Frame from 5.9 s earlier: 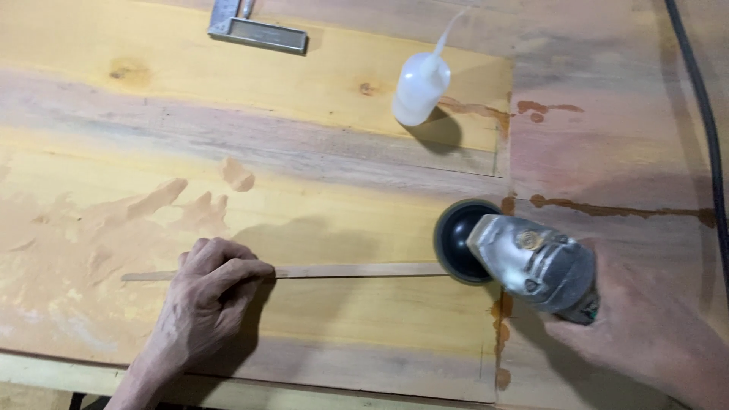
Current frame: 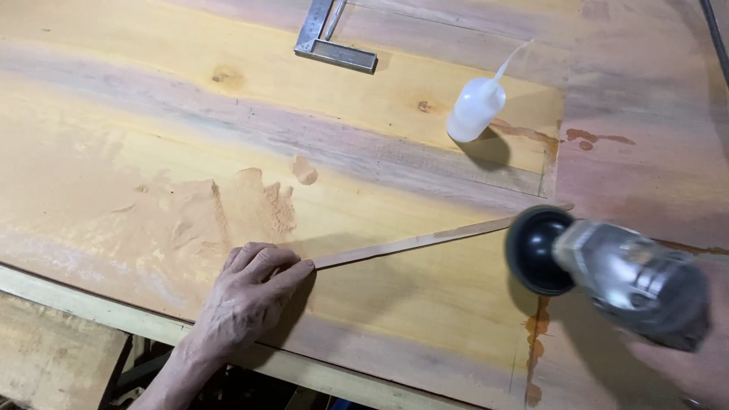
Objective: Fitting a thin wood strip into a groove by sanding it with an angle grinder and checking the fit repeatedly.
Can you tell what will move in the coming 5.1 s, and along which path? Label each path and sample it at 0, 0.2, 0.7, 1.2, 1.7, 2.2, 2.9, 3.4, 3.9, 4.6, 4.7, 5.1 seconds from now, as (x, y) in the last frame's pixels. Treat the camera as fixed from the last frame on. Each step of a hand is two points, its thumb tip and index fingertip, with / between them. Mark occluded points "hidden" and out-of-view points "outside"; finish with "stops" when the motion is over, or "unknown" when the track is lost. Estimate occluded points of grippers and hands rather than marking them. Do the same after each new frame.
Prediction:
corded angle grinder: (638, 285) (584, 273) (524, 250) (424, 267) (447, 283) (498, 289) (635, 316) (620, 290) (467, 273) (440, 284) (471, 285) (703, 284)
thin wood strip: (419, 241) (416, 241) (405, 255) (331, 266) (345, 263) (386, 258) (411, 254) (412, 254) (367, 259) (342, 263) (366, 260) (416, 249)
left hand: (289, 276)/(312, 265) (281, 273)/(309, 266) (272, 276)/(302, 267) (271, 275)/(296, 274) (276, 277)/(297, 273) (269, 273)/(298, 273) (275, 276)/(299, 273) (278, 278)/(298, 272) (275, 277)/(296, 274) (267, 276)/(284, 278) (269, 275)/(285, 277) (281, 274)/(305, 260)
right hand: (612, 334)/(646, 264) (569, 320)/(591, 260) (519, 302)/(541, 235) (433, 315)/(454, 251) (458, 333)/(475, 262) (503, 339)/(527, 287) (622, 366)/(667, 314) (606, 343)/(626, 277) (475, 325)/(493, 258) (453, 341)/(469, 254) (479, 341)/(503, 271) (650, 332)/(699, 279)

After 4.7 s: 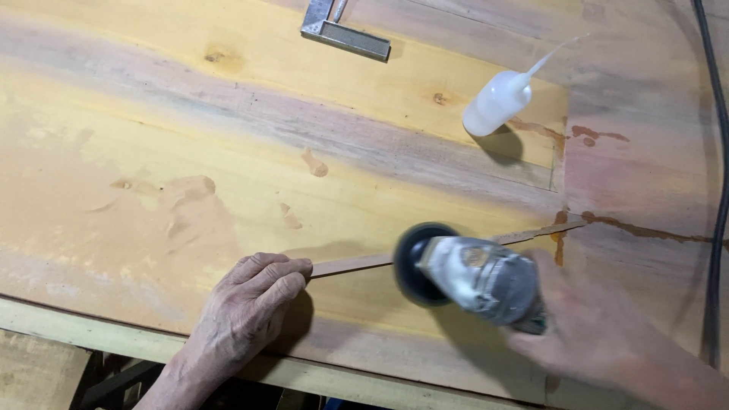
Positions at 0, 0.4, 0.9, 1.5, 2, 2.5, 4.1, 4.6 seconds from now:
corded angle grinder: (490, 281) (705, 273) (591, 277) (573, 277) (607, 261) (697, 260) outside outside
thin wood strip: (385, 260) (433, 247) (420, 237) (424, 238) (420, 237) (417, 238) (433, 242) (433, 242)
left hand: (287, 280)/(305, 282) (300, 279)/(327, 263) (287, 279)/(319, 262) (285, 280)/(324, 261) (287, 279)/(318, 262) (283, 273)/(320, 260) outside outside
right hand: (503, 336)/(520, 266) (654, 318)/(694, 268) (578, 330)/(592, 259) (574, 327)/(564, 267) (597, 315)/(609, 262) (660, 298)/(685, 257) outside outside

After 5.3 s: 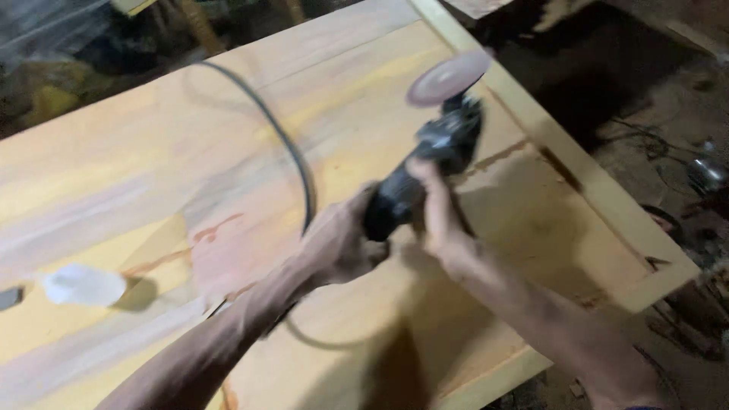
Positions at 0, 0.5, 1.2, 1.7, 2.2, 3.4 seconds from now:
corded angle grinder: (427, 165) (399, 181) (404, 195) (344, 262) stops
thin wood strip: (216, 309) (216, 309) (216, 309) (156, 388) outside outside
left hand: (387, 247)/(388, 188) (368, 234)/(365, 186) (312, 283)/(299, 237) outside outside outside
right hand: (410, 156)/(406, 162) (387, 160)/(414, 185) (434, 227)/(428, 202) unknown

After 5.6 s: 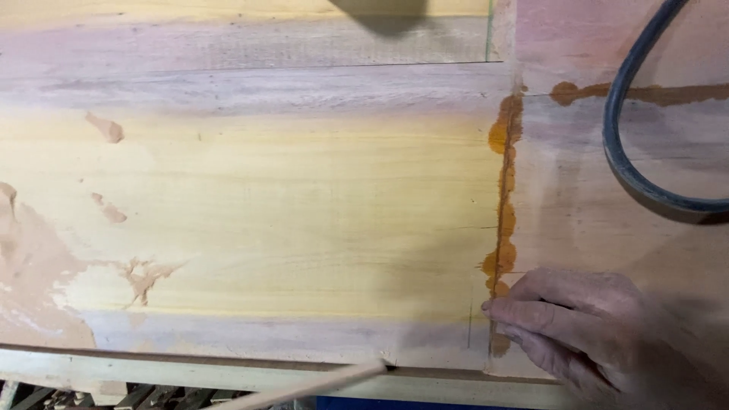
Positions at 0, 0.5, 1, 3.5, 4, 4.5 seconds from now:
thin wood strip: hidden hidden (323, 373) (139, 343) (117, 346) (100, 363)
right hand: (516, 332)/(486, 303) (521, 324)/(496, 301) (507, 339)/(486, 324) unknown

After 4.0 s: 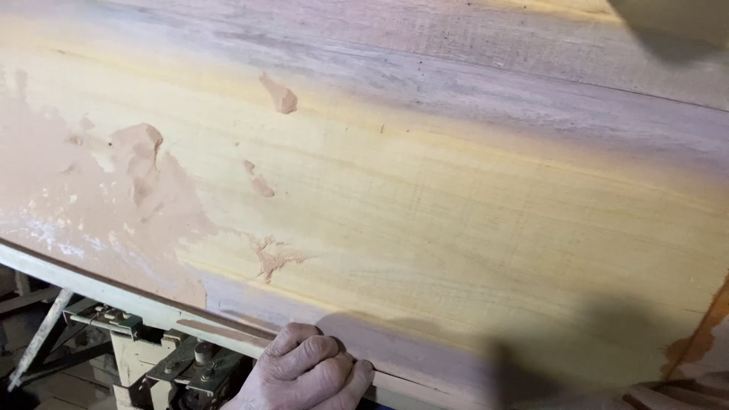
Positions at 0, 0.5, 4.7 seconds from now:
thin wood strip: (256, 333) (244, 350) hidden
left hand: (353, 358)/(371, 362) (352, 371)/(361, 375) unknown

